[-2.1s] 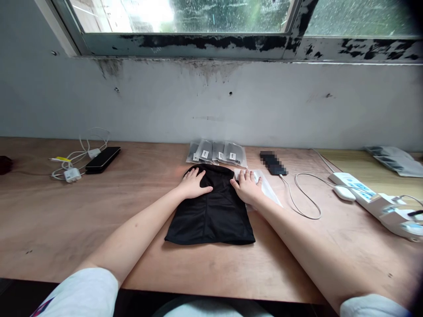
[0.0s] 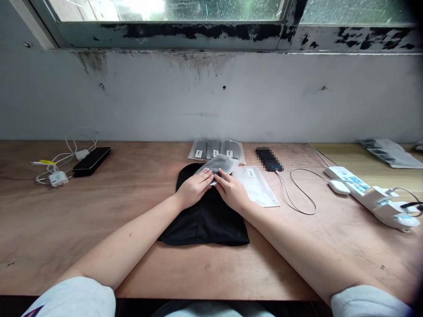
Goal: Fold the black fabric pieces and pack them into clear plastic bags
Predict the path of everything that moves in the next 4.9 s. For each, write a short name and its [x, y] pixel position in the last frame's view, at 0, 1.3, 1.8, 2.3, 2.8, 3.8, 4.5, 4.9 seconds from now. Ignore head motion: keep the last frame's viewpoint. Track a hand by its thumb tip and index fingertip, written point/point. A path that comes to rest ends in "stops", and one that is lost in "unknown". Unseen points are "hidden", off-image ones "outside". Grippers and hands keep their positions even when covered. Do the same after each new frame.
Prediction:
clear plastic bag with label: [219, 166] [211, 169] [208, 168] [211, 176] [216, 169] [256, 182] [252, 189] [252, 190]
black fabric piece: [218, 166] hidden hidden [215, 173] [216, 173] [210, 176] [208, 184] [208, 185]
left hand: [210, 187]/[217, 176] [194, 171]/[199, 170] [190, 168]/[192, 167] [204, 184]/[195, 164] [204, 182]/[190, 159] [195, 177]/[196, 170] [196, 179]/[199, 177] [199, 179]/[202, 175]
right hand: [218, 184]/[213, 175] [235, 170]/[231, 171] [229, 172]/[233, 174] [234, 164]/[232, 166] [241, 160]/[241, 159] [272, 185]/[283, 182] [233, 173]/[239, 167] [232, 173]/[240, 166]

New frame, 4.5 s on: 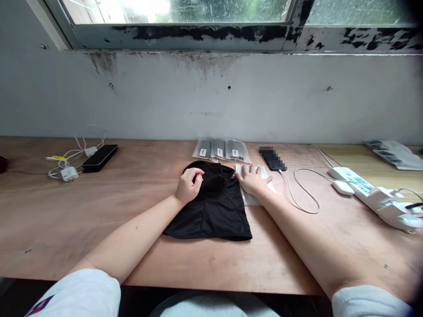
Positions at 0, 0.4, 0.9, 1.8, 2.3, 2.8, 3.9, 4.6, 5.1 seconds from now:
black fabric piece: [212, 181] [213, 182] [210, 186] [206, 174] [214, 158] [211, 201] [211, 208] stops
left hand: [200, 176]/[204, 175] [204, 176]/[207, 173] [204, 171]/[201, 173] [202, 163]/[195, 155] [198, 161]/[197, 162] [183, 166]/[181, 168] [203, 178]/[199, 169] unknown
right hand: [236, 171]/[242, 166] [235, 172]/[243, 165] [236, 172]/[237, 167] [214, 177]/[211, 167] [227, 162]/[228, 151] [239, 171]/[236, 161] [215, 216]/[207, 180] [215, 216]/[207, 180] unknown

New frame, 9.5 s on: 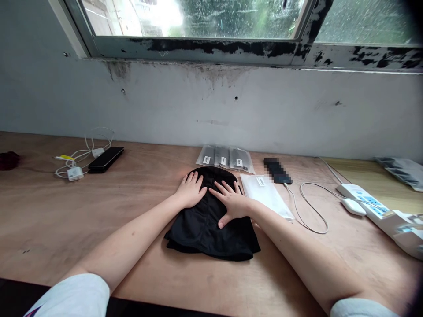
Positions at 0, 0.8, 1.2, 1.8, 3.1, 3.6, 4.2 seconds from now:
clear plastic bag with label: [206, 156] [206, 156] [206, 156] [199, 143] [216, 179] stops
black fabric piece: hidden hidden hidden [199, 144] [215, 179] stops
left hand: [206, 188]/[201, 176] [211, 192]/[206, 179] [198, 160]/[194, 165] [187, 145]/[185, 151] [208, 192]/[215, 186] stops
right hand: [218, 227]/[209, 188] [211, 199]/[213, 183] [202, 211]/[204, 191] [206, 200]/[208, 182] [215, 200]/[212, 197] [216, 199]/[214, 199] [216, 201]/[214, 200]

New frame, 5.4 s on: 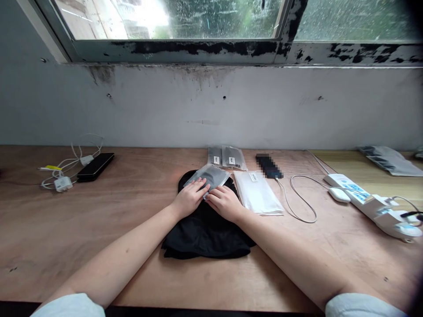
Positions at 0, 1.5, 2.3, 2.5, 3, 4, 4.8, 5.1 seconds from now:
left hand: [203, 194]/[211, 186] [201, 191]/[209, 187] [201, 191]/[208, 187] [201, 191]/[208, 187] [201, 191]/[208, 187] [196, 185]/[203, 182] [193, 180]/[195, 176] [193, 180]/[195, 178]
right hand: [207, 201]/[207, 200] [219, 189]/[219, 188] [218, 188]/[218, 189] [217, 189]/[217, 189] [217, 189]/[217, 190] [229, 180]/[226, 182] [231, 176]/[229, 178] [230, 177]/[228, 177]

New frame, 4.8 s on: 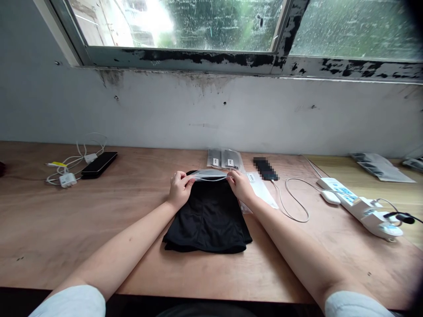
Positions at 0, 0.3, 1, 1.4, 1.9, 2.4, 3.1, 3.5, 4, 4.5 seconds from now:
clear plastic bag with label: [210, 175] [209, 175] [209, 176] [213, 181] [213, 175] [210, 173] [218, 184] [215, 183] [214, 183] [257, 188]
black fabric piece: [210, 175] [209, 175] [209, 176] [212, 180] [210, 175] [207, 178] [210, 188] [208, 188] [207, 188] [204, 185]
left hand: [193, 179]/[195, 176] [193, 179]/[195, 177] [197, 184]/[201, 179] [197, 189]/[207, 186] [203, 192]/[190, 166] [200, 189]/[196, 176] [199, 188]/[194, 170] [200, 189]/[198, 176] [203, 190]/[201, 174] [198, 183]/[190, 168]
right hand: [229, 177]/[227, 178] [229, 178]/[226, 177] [226, 173]/[227, 174] [225, 172]/[223, 175] [225, 172]/[225, 172] [223, 174]/[224, 164] [222, 181]/[232, 184] [220, 178]/[234, 181] [222, 173]/[229, 182] [263, 178]/[262, 169]

